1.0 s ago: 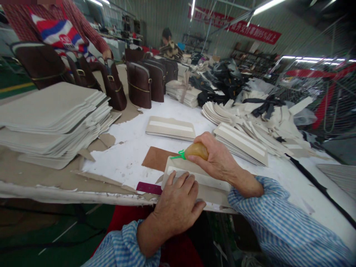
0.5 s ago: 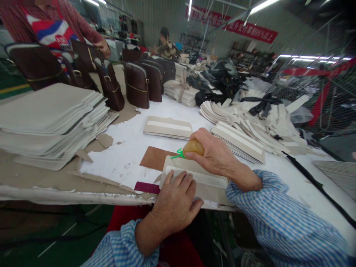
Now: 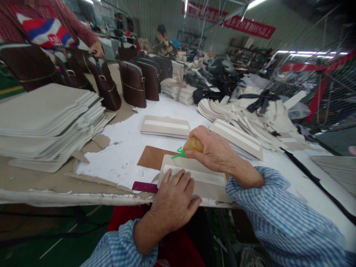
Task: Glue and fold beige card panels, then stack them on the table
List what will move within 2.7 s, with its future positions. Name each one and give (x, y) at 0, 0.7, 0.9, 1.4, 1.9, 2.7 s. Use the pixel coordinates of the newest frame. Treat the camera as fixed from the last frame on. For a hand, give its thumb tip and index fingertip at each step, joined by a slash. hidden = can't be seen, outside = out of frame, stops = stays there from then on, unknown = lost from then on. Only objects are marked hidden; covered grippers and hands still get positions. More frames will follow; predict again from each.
amber glue bottle with green nozzle: (192, 147) (209, 149) (217, 150) (237, 156) (260, 164) (315, 169)
right hand: (187, 151)/(190, 141) (203, 153)/(207, 144) (210, 154)/(214, 145) (231, 159)/(236, 152) (249, 165)/(257, 160) (332, 167)/(316, 165)

